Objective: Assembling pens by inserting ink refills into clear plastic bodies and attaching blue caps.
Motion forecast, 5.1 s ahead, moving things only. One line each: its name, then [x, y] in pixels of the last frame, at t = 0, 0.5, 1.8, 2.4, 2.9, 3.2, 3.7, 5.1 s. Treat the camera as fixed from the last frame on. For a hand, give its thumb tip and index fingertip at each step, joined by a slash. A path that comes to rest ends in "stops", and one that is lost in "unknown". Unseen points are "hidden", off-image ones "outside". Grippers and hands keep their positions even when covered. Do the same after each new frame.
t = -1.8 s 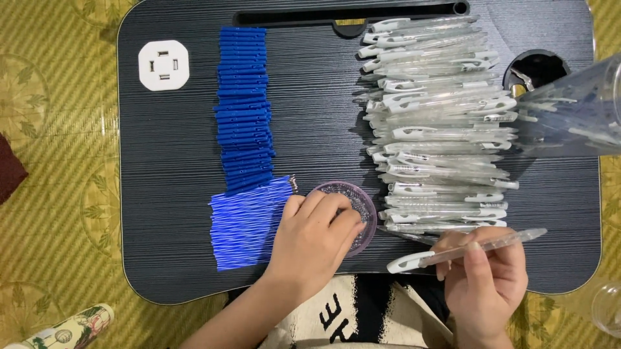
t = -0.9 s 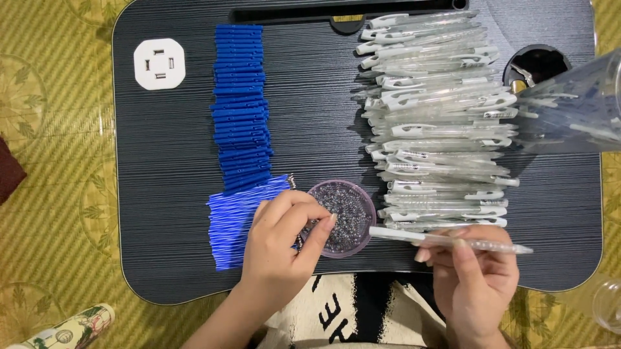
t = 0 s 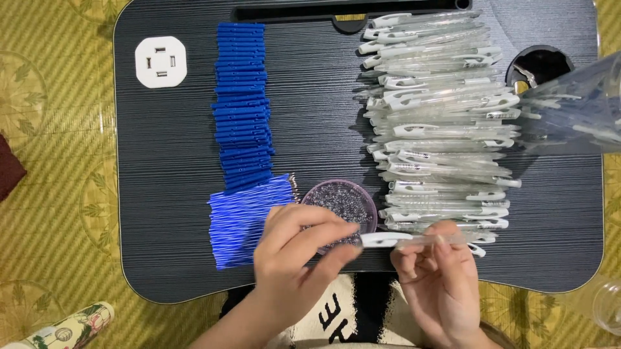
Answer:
clear pen body with white clip: [417, 239] [487, 263] [411, 242] [415, 243] [409, 232] [404, 233] [402, 232] hidden
thin blue ink refill: hidden [255, 189] [368, 268] [427, 237] [418, 234] [415, 234] [414, 232] hidden
dark blue pen cap: hidden hidden hidden [243, 189] [296, 220] [315, 226] [317, 231] hidden
left hand: [356, 253]/[350, 229] [218, 204]/[214, 194] [287, 260]/[265, 206] [233, 202]/[222, 196] [269, 229]/[266, 226] [283, 238]/[280, 234] [289, 247]/[283, 238] [317, 277]/[322, 251]
right hand: [440, 242]/[434, 243] [497, 239]/[484, 241] [434, 235]/[422, 237] [444, 229]/[431, 229] [426, 240]/[425, 229] [426, 240]/[424, 231] [423, 236]/[421, 228] unknown

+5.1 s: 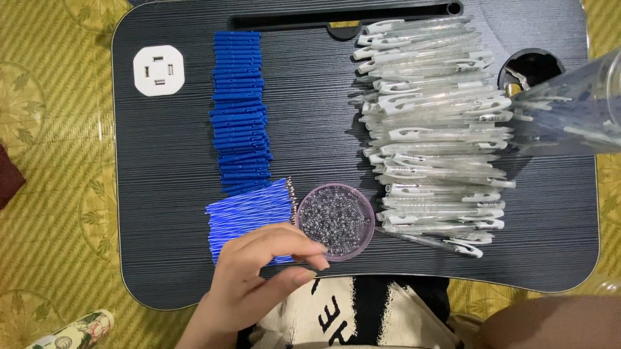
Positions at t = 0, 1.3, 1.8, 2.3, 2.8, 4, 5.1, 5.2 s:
clear pen body with white clip: [432, 242] [464, 272] [474, 288] [483, 251] [499, 253] [501, 249] [409, 253] [404, 251]
left hand: [316, 276]/[320, 251] [328, 229]/[324, 213] [332, 230]/[332, 228] [336, 235]/[338, 219] [385, 267]/[366, 197] [357, 240]/[357, 233] [347, 245]/[340, 231] [345, 255]/[338, 229]

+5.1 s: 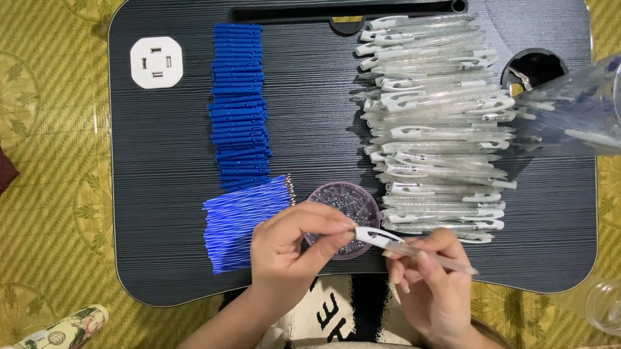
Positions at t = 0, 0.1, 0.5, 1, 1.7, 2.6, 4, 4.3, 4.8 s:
clear pen body with white clip: [415, 251] [410, 249] [442, 256] [419, 237] [383, 262] [396, 238] [369, 287] [380, 299] hidden
thin blue ink refill: hidden hidden [252, 189] [245, 193] [323, 271] [381, 234] [374, 288] [383, 301] hidden
dark blue pen cap: hidden hidden hidden hidden hidden [285, 220] [310, 262] [317, 273] hidden
left hand: [350, 242]/[344, 228] [348, 252]/[342, 226] [215, 204]/[208, 192] [192, 216]/[189, 210] [266, 277]/[261, 236] [259, 222]/[260, 222] [309, 270]/[306, 261] [320, 284]/[312, 276] [323, 289]/[324, 258]
right hand: [421, 259]/[424, 254] [423, 256]/[422, 252] [458, 253]/[448, 245] [427, 244]/[426, 240] [390, 267]/[390, 257] [403, 245]/[404, 237] [375, 303]/[380, 293] [378, 311]/[389, 303] unknown

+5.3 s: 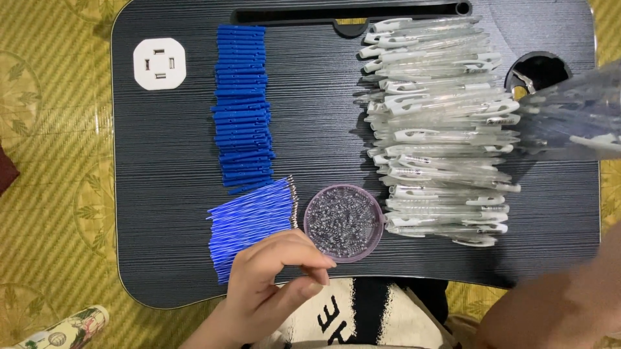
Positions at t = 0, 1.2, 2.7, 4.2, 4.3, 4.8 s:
clear pen body with white clip: hidden [450, 278] [440, 246] [421, 238] [429, 239] [426, 242]
thin blue ink refill: hidden hidden [255, 192] [317, 232] [323, 237] [324, 241]
left hand: [325, 283]/[329, 264] [355, 234]/[354, 226] [224, 208]/[217, 202] [274, 241]/[268, 241] [270, 253]/[272, 245] [275, 255]/[273, 248]
right hand: outside/[591, 203] [454, 280]/[458, 264] [454, 232]/[444, 227] [435, 242]/[429, 230] stops

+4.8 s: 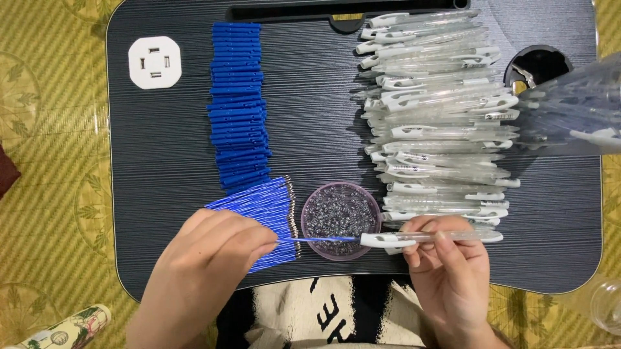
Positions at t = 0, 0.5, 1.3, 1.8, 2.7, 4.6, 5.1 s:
clear pen body with white clip: [427, 238] [448, 235] [421, 255] [406, 237] [389, 260] hidden hidden
clear pen body with white clip: [396, 250] [396, 250] [396, 250] [396, 250] [396, 250] [396, 250] [409, 252]
thin blue ink refill: [322, 238] [319, 235] [421, 255] [410, 237] [397, 259] hidden hidden
dark blue pen cap: hidden hidden [249, 185] [297, 218] [318, 270] hidden hidden
left hand: [273, 253]/[271, 245] [267, 255]/[265, 242] [245, 194]/[236, 177] [268, 229]/[282, 209] [316, 289]/[302, 271] [341, 297]/[341, 274] [346, 241]/[357, 221]
right hand: [441, 238]/[431, 230] [456, 236]/[448, 232] [441, 241]/[429, 238] [412, 243]/[407, 230] [404, 258]/[395, 261] unknown

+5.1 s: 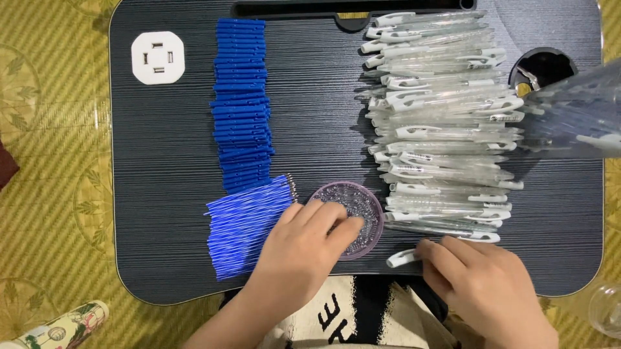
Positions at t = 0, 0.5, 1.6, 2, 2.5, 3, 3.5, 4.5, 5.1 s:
clear pen body with white clip: [412, 255] [442, 273] [380, 239] [378, 241] [375, 238] [377, 243] [447, 282] [386, 230] [379, 235]
left hand: [348, 243]/[360, 223] [352, 235]/[347, 218] [357, 242]/[344, 233] [357, 239]/[348, 227] [366, 254]/[367, 214] [355, 253]/[376, 221] [257, 204]/[259, 195] [263, 253]/[262, 247] [281, 265]/[286, 258]
right hand: [435, 265]/[429, 248] [445, 268]/[450, 252] [394, 250]/[393, 230] [389, 251]/[388, 231] [390, 249]/[386, 229] [389, 253]/[385, 234] [422, 278]/[430, 255] [395, 230]/[397, 218] [389, 231]/[392, 224]

